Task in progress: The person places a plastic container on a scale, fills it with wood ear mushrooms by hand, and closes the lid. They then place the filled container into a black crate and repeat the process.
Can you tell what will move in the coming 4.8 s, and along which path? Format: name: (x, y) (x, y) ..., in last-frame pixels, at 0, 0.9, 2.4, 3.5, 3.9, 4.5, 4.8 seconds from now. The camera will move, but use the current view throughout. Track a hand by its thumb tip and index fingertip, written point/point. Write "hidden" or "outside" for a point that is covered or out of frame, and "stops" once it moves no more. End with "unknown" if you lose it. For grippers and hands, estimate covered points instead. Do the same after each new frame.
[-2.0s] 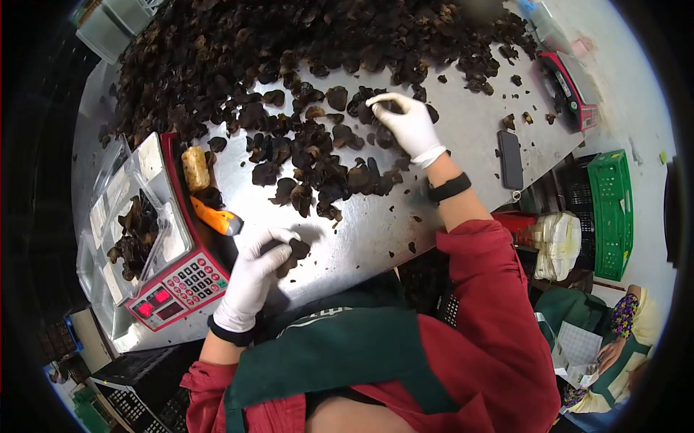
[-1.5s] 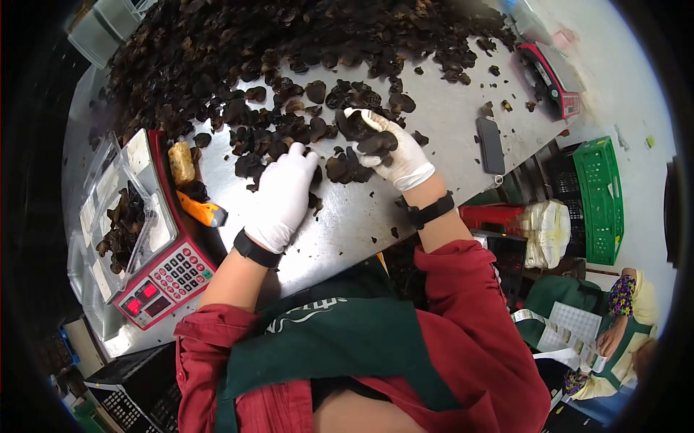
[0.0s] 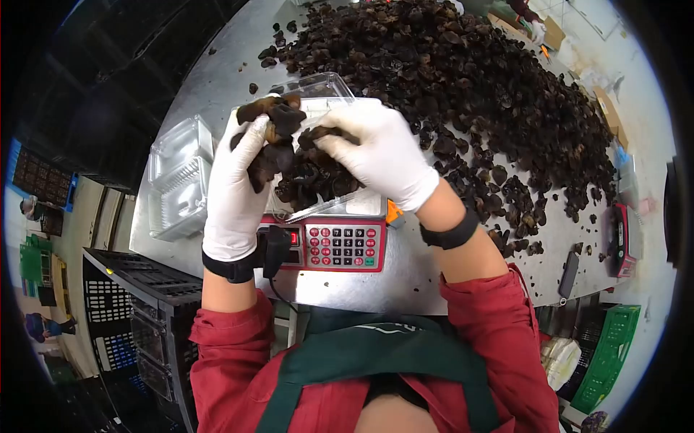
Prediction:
clear plastic clamshell container: (314, 162) (323, 158) (325, 148) (325, 148) (333, 144) (326, 151) (332, 157)
left hand: (260, 123)/(272, 105) (315, 178)/(287, 121) (264, 109)/(243, 82) (266, 169)/(261, 126) (275, 195)/(285, 163) (284, 203)/(264, 166) (279, 205)/(270, 167)
right hand: (326, 144)/(323, 127) (525, 280)/(520, 272) (318, 167)/(315, 155) (378, 153)/(374, 141) (309, 230)/(308, 201) (399, 153)/(384, 146) (401, 174)/(384, 152)

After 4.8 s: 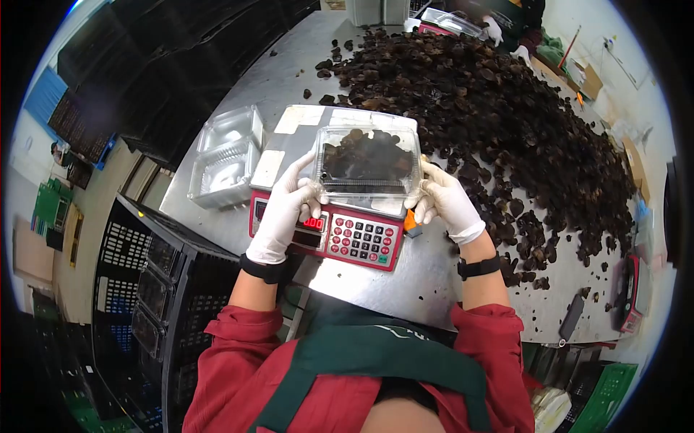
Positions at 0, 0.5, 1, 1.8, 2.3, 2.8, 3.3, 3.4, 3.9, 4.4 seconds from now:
clear plastic clamshell container: (368, 162) (381, 217) (246, 314) (119, 316) (143, 367) hidden hidden hidden hidden hidden
clear plastic clamshell container: (227, 155) (227, 155) (227, 155) (227, 155) (227, 155) (229, 144) (225, 136) (225, 134) (239, 107) (360, 143)
handful of wood ear mushrooms: hidden hidden hidden hidden hidden (507, 271) (507, 271) (508, 269) (492, 264) (510, 231)
left hand: (316, 187)/(314, 156) (318, 277)/(292, 218) (179, 349)/(180, 300) (90, 346)/(91, 326) (129, 352)/(130, 354) (226, 195)/(231, 180) (215, 186)/(211, 180) (213, 186)/(210, 180) (248, 138)/(250, 134) (376, 207)/(386, 178)
right hand: (424, 182)/(412, 163) (436, 255)/(437, 207) (326, 318)/(316, 258) (347, 281)/(338, 252) (431, 247)/(419, 232) (473, 303)/(466, 286) (526, 294)/(532, 282) (521, 284)/(530, 271) (495, 272)/(499, 265) (514, 237)/(516, 230)

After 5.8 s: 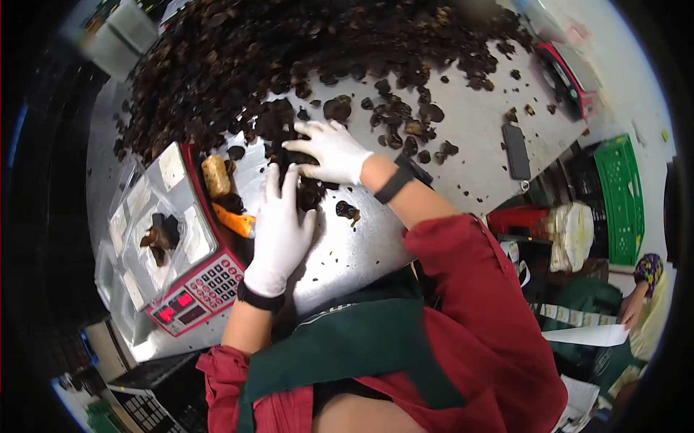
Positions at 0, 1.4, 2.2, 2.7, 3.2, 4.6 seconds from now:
clear plastic clamshell container: (155, 225) (155, 225) (138, 237) (158, 221) (154, 226) (156, 240)
handful of wood ear mushrooms: (291, 155) (315, 175) (133, 242) hidden hidden hidden
left hand: (307, 215)/(295, 172) (187, 301)/(169, 281) (134, 284)/(107, 267) (157, 270)/(142, 250) (151, 272)/(129, 249) (242, 287)/(233, 261)
right hand: (304, 170)/(293, 143) (301, 156)/(294, 155) (139, 249)/(128, 236) (201, 207)/(180, 188) (287, 180)/(280, 166) (310, 242)/(305, 230)

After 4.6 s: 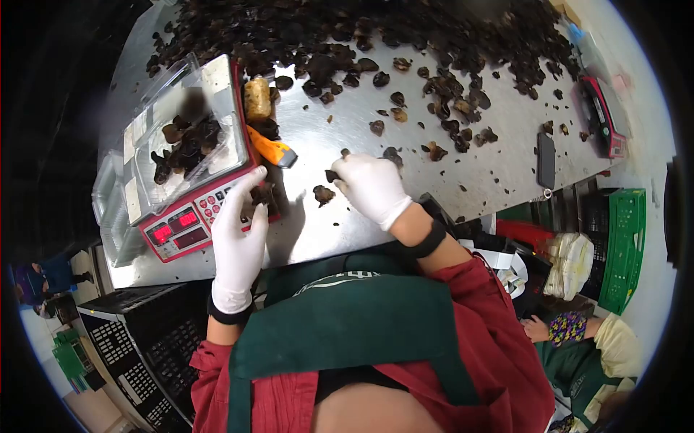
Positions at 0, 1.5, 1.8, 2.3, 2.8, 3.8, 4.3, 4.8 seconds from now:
handful of wood ear mushrooms: hidden (355, 68) (372, 46) (331, 57) (344, 79) hidden hidden hidden
left hand: (262, 209)/(263, 177) (160, 194)/(154, 155) (161, 193)/(154, 155) (160, 192)/(155, 154) (174, 189)/(151, 157) (154, 195)/(138, 170) (75, 233)/(58, 225) (145, 152)/(129, 117)
right hand: (342, 183)/(340, 170) (359, 50)/(355, 49) (373, 24)/(360, 31) (323, 73)/(324, 56) (349, 75)/(338, 68) (156, 103)/(152, 95) (345, 69)/(335, 55) (475, 139)/(470, 126)

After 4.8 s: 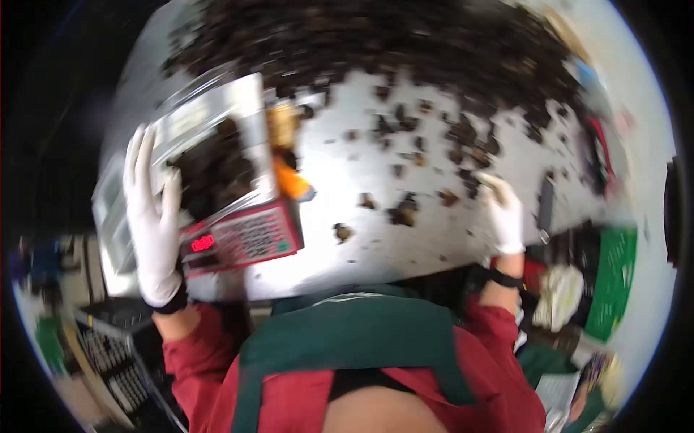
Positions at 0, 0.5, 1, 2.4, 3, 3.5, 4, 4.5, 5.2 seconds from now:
handful of wood ear mushrooms: hidden (405, 119) (379, 128) hidden hidden hidden hidden hidden hidden
handful of wood ear mushrooms: hidden hidden hidden hidden (455, 134) (436, 129) (197, 139) hidden hidden
left hand: (170, 177)/(154, 137) (212, 178)/(188, 137) (136, 181)/(110, 155) (128, 176)/(121, 150) (119, 186)/(109, 159) (122, 175)/(113, 151) (126, 162)/(118, 142) (124, 152)/(115, 136) (136, 187)/(130, 146)
right hand: (485, 189)/(482, 176) (413, 130)/(405, 110) (387, 132)/(391, 124) (495, 262)/(494, 259) (454, 135)/(458, 123) (437, 123)/(429, 125) (192, 151)/(189, 144) (306, 120)/(299, 90) (306, 154)/(301, 126)

